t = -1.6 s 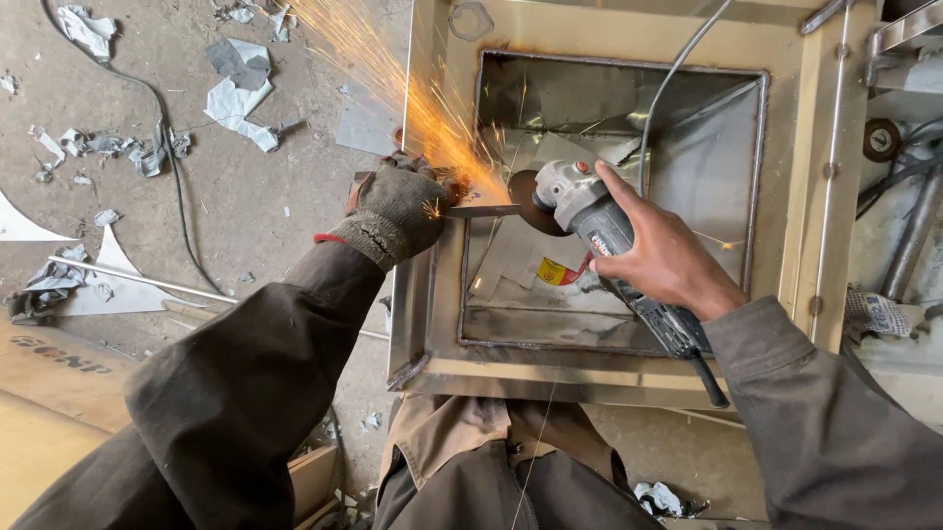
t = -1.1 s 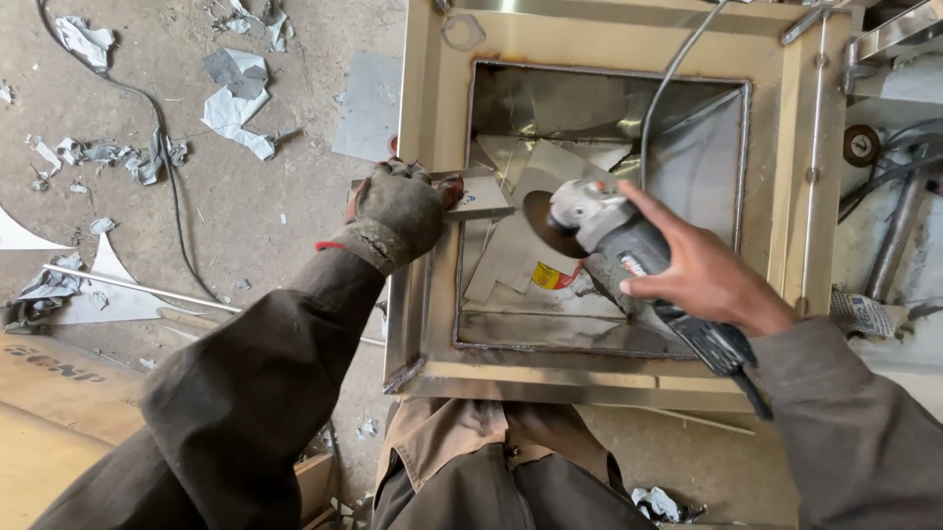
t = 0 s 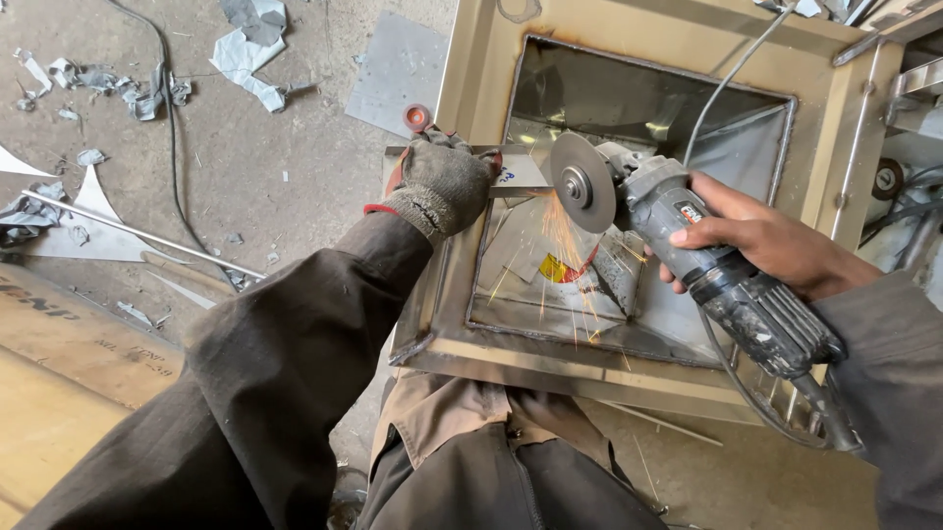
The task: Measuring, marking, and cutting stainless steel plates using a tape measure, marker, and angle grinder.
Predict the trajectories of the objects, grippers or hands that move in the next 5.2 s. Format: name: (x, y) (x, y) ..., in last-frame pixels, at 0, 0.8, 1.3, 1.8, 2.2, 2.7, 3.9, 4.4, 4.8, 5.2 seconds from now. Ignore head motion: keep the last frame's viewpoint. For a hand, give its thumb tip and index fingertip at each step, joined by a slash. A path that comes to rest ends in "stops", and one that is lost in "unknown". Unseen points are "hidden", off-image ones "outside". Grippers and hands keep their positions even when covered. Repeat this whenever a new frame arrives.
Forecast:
corded angle grinder: (693, 247) (676, 242) (678, 240) (685, 241) (640, 265) (666, 258) (643, 236) (592, 208) (561, 227) (553, 231)
marked steel plate with bent edge: (479, 168) (475, 172) (475, 173) (478, 178) (478, 184) (489, 177) (473, 135) (457, 142) stops
left hand: (481, 183)/(494, 161) (481, 180)/(496, 169) (483, 182)/(499, 160) (480, 189)/(489, 165) (503, 176)/(475, 141) (484, 184)/(475, 177) (455, 157)/(449, 108) (455, 150)/(442, 114) (457, 169)/(443, 127) (456, 169)/(440, 125)
right hand: (680, 236)/(665, 179) (664, 236)/(686, 180) (665, 241)/(679, 180) (660, 265)/(688, 144) (636, 290)/(646, 187) (646, 282)/(696, 180) (623, 254)/(680, 172) (574, 222)/(634, 157) (535, 238)/(602, 183) (530, 237)/(600, 190)

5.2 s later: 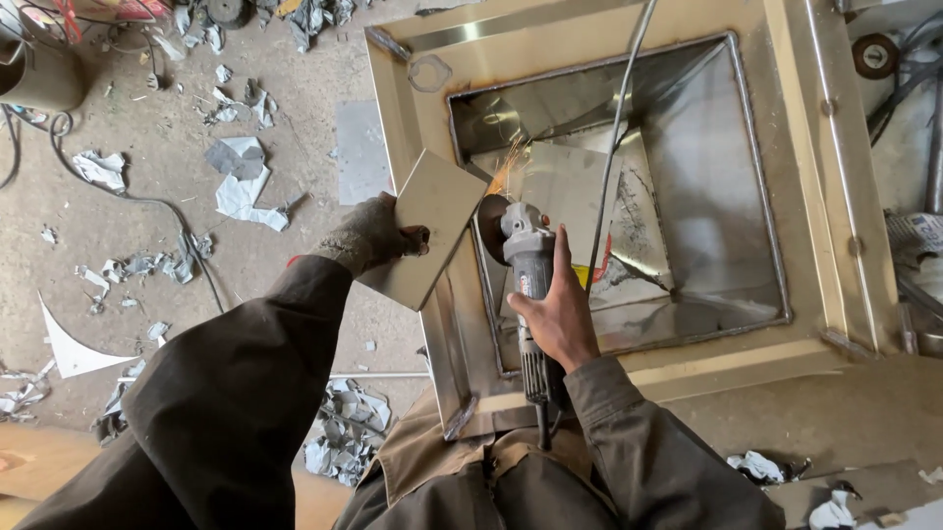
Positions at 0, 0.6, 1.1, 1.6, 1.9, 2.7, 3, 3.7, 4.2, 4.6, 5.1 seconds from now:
corded angle grinder: (532, 280) (536, 269) (529, 268) (526, 268) (523, 265) (599, 258) (531, 247) (513, 249) (535, 247) (552, 242) (585, 282)
marked steel plate with bent edge: (426, 228) (439, 229) (442, 228) (443, 226) (443, 224) (402, 251) (413, 269) (407, 267) (414, 261) (422, 245) (418, 270)
left hand: (430, 251)/(403, 215) (462, 267)/(414, 177) (470, 265)/(416, 180) (470, 261)/(414, 180) (471, 261)/(417, 182) (404, 235)/(409, 213) (417, 248)/(420, 228) (413, 245)/(418, 231) (418, 232)/(431, 221) (422, 229)/(419, 226) (429, 238)/(436, 219)
right hand: (512, 295)/(562, 223) (516, 281)/(579, 214) (509, 281)/(570, 221) (507, 279)/(564, 226) (506, 272)/(561, 220) (571, 274)/(618, 189) (524, 278)/(546, 185) (523, 277)/(513, 188) (543, 275)/(545, 177) (551, 281)/(563, 173) (549, 282)/(594, 197)

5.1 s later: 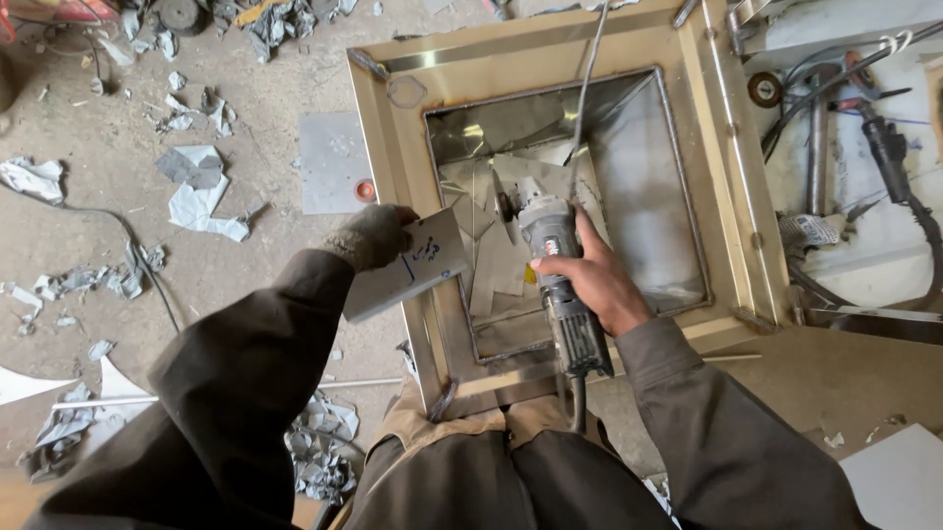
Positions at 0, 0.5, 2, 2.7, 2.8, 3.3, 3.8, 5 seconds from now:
corded angle grinder: (557, 265) (560, 265) (553, 271) (540, 270) (538, 269) (532, 274) (538, 269) (535, 287)
marked steel plate with bent edge: (405, 265) (439, 227) (428, 243) (408, 245) (409, 246) (409, 240) (411, 245) (408, 257)
left hand: (415, 236)/(420, 219) (432, 220)/(442, 203) (402, 202)/(357, 162) (370, 238)/(362, 231) (369, 237)/(363, 231) (370, 230)/(363, 228) (370, 234)/(363, 229) (374, 257)/(346, 249)
right hand: (529, 265)/(561, 197) (553, 256)/(541, 222) (539, 269)/(543, 225) (521, 296)/(536, 218) (519, 295)/(536, 218) (517, 301)/(531, 224) (525, 290)/(537, 210) (530, 313)/(538, 237)

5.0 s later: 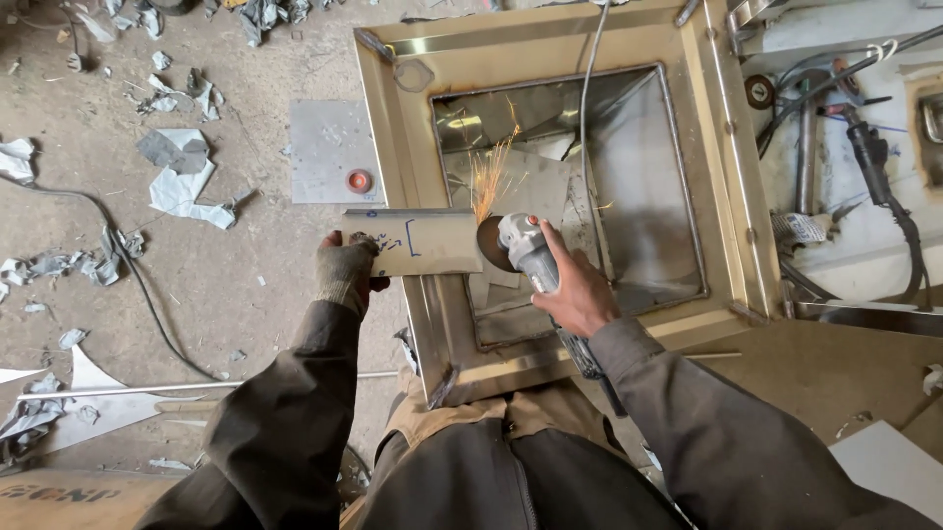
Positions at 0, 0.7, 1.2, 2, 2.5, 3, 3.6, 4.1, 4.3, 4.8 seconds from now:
corded angle grinder: (542, 272) (558, 288) (559, 307) (558, 299) (558, 296) (591, 316) (565, 310) (553, 312) (549, 310) (542, 311)
marked steel plate with bent edge: (411, 243) (409, 242) (414, 246) (400, 244) (400, 249) (409, 247) (416, 268) stops
left hand: (377, 241)/(347, 233) (366, 246)/(332, 232) (384, 258)/(366, 243) (364, 250)/(323, 227) (368, 249)/(329, 231) (377, 248)/(338, 234) (394, 321)/(380, 305) (381, 310)/(373, 309) stops
right hand: (537, 298)/(546, 223) (561, 312)/(562, 240) (564, 334)/(565, 264) (569, 324)/(564, 257) (563, 320)/(563, 250) (588, 347)/(597, 270) (558, 336)/(567, 262) (556, 341)/(550, 266) stops

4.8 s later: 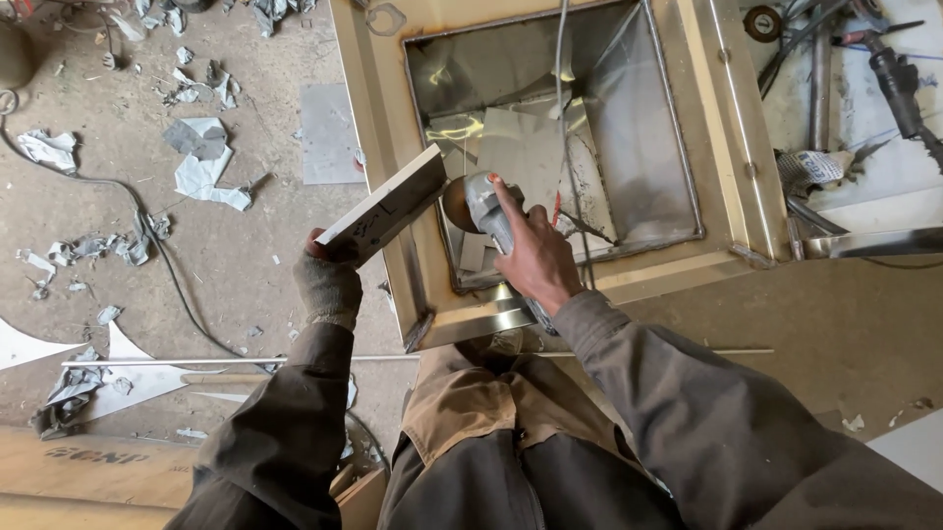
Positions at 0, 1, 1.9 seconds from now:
corded angle grinder: (498, 230) (501, 224) (523, 192)
marked steel plate with bent edge: (383, 208) (398, 211) (403, 213)
left hand: (347, 250)/(340, 243) (386, 272)/(385, 265) (377, 274)/(383, 268)
right hand: (513, 260)/(500, 181) (479, 225)/(521, 164) (516, 211)/(535, 129)

